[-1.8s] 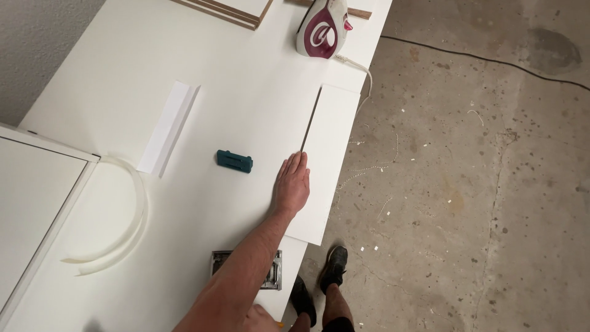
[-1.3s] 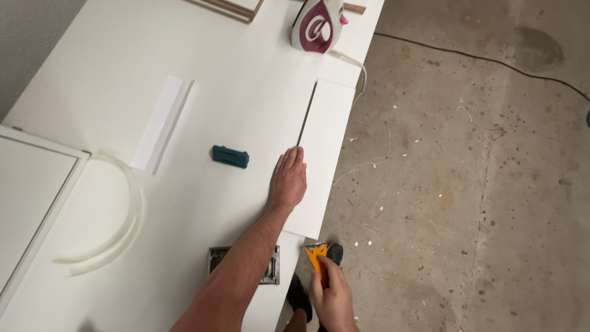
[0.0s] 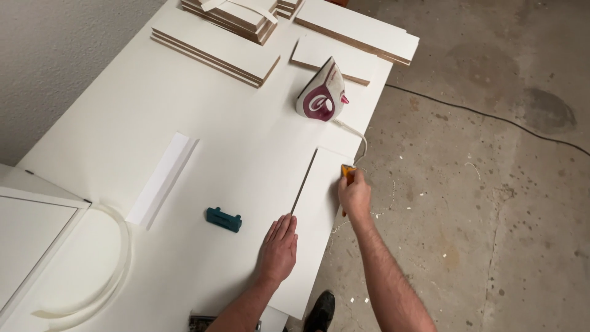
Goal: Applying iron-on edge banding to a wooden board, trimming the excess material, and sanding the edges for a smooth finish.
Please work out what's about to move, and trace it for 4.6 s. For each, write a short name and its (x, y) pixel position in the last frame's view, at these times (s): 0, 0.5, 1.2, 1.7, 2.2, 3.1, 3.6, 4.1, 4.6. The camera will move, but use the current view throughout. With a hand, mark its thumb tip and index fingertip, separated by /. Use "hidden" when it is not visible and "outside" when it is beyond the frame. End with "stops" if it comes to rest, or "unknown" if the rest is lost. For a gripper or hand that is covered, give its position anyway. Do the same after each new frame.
yellow razor scraper: (348, 172) (350, 178) (305, 296) (296, 320) hidden hidden hidden hidden hidden
hand sander with black handle: (210, 325) (210, 325) (210, 325) (210, 325) (210, 325) (309, 312) (350, 181) (352, 169) (319, 257)
right hand: (346, 176)/(348, 174) (351, 179)/(349, 175) (307, 296)/(309, 284) (298, 330)/(302, 315) outside (316, 321)/(323, 308) (356, 182)/(358, 182) (356, 174)/(360, 177) (317, 272)/(325, 276)

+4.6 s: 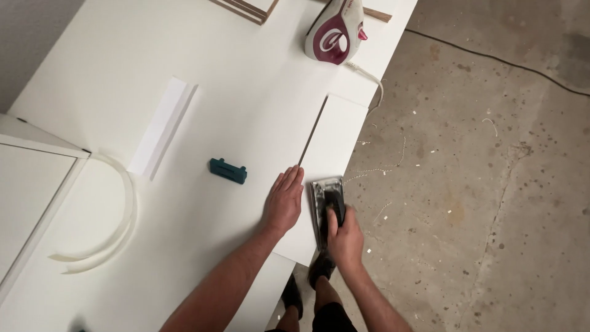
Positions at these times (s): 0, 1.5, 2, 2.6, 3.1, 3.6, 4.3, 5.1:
white laminated board: (323, 177) (323, 177) (323, 177) (335, 197) (447, 260) (336, 206) (318, 192) (317, 192)
hand sander with black handle: (328, 210) (258, 293) stops
left hand: (300, 190)/(301, 173) (304, 189)/(304, 172) (303, 190)/(303, 172) (321, 204)/(315, 181) (397, 214)/(397, 210) (318, 196)/(311, 178) (309, 200)/(310, 176) (310, 211)/(314, 179)
right hand: (326, 225)/(334, 228) (353, 166)/(345, 141) (334, 166)/(344, 163) (334, 221)/(333, 210) (438, 212)/(432, 203) (359, 190)/(362, 178) (331, 207)/(332, 203) outside

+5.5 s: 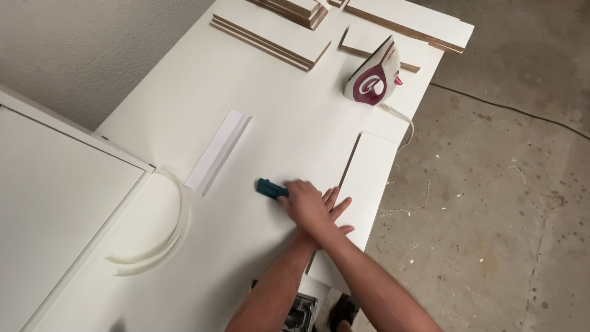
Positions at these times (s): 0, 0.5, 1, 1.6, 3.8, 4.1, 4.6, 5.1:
hand sander with black handle: (290, 309) (290, 309) (290, 309) (290, 309) hidden (354, 323) (373, 237) (361, 262)
teal edge banding trimmer: (274, 190) (370, 277) (342, 305) (347, 284) (208, 303) stops
left hand: (351, 226)/(347, 196) (345, 223)/(347, 198) (353, 215)/(347, 190) (353, 213)/(349, 189) (349, 216)/(344, 192) (352, 215)/(348, 192) (346, 211)/(349, 192) (348, 211)/(349, 193)
right hand: (278, 201)/(284, 189) (359, 273)/(368, 252) (356, 294)/(351, 288) (358, 273)/(358, 267) unknown

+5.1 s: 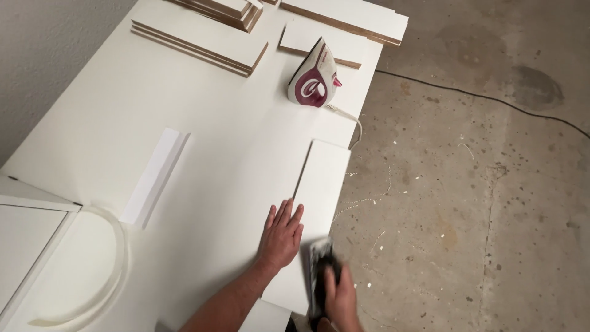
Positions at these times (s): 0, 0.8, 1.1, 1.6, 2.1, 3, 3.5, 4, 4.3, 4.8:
yellow razor scraper: hidden hidden hidden hidden hidden hidden hidden outside (307, 319) (323, 255)
hand sander with black handle: (323, 275) (336, 206) (307, 308) (319, 250) (352, 168) (332, 227) (240, 321) stops
right hand: (333, 249)/(334, 249) (341, 207)/(343, 209) (319, 281)/(324, 276) (326, 251)/(329, 249) (354, 170)/(355, 175) (338, 215)/(339, 212) outside outside outside/(309, 323) (319, 277)/(324, 259)

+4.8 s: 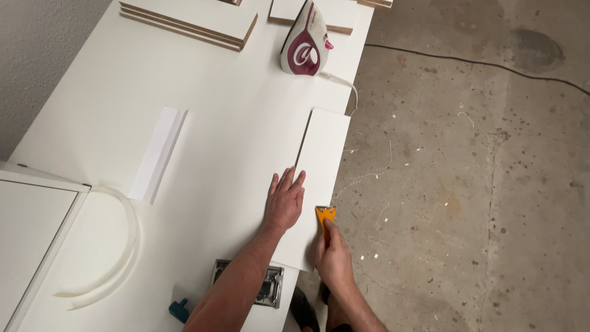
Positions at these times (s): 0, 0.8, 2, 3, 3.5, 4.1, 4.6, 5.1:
yellow razor scraper: (326, 217) (349, 126) (337, 169) (320, 265) (299, 327) outside stops
hand sander with black handle: (248, 283) (248, 283) (248, 283) (248, 283) (248, 283) (247, 285) (320, 275) (332, 211)
right hand: (323, 237)/(327, 220) (346, 139)/(348, 130) (336, 168)/(338, 161) (323, 266)/(328, 251) (309, 323)/(306, 316) outside/(232, 330) (332, 280)/(334, 270) (338, 204)/(340, 204)

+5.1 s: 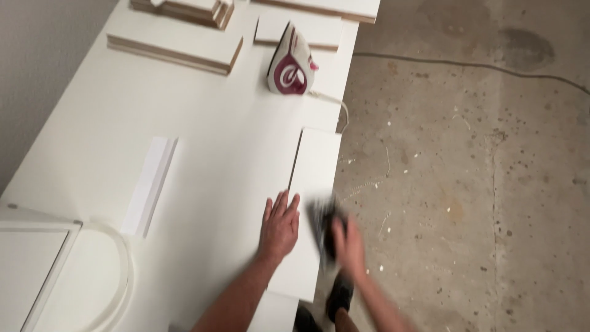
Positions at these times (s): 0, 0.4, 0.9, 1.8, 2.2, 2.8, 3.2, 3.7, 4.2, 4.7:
white laminated board: (306, 212) (306, 212) (306, 212) (306, 212) (306, 212) (306, 212) (306, 212) (306, 212) (306, 212) (320, 218)
hand sander with black handle: (327, 229) (344, 149) (343, 144) (327, 191) (315, 267) (315, 285) (324, 247) (304, 308) (213, 318) (218, 318)
left hand: (298, 210)/(299, 192) (298, 211)/(300, 193) (296, 211)/(297, 194) (290, 208)/(295, 191) (291, 209)/(295, 193) (288, 208)/(293, 192) (290, 208)/(295, 192) (286, 208)/(293, 192) (286, 209)/(291, 192) (314, 222)/(295, 199)
right hand: (332, 222)/(335, 221) (345, 150)/(347, 153) (345, 145)/(346, 149) (331, 183)/(333, 185) (320, 231)/(323, 227) (314, 268)/(319, 262) (326, 233)/(331, 231) (293, 286)/(294, 292) (223, 315)/outside (331, 269)/(330, 259)

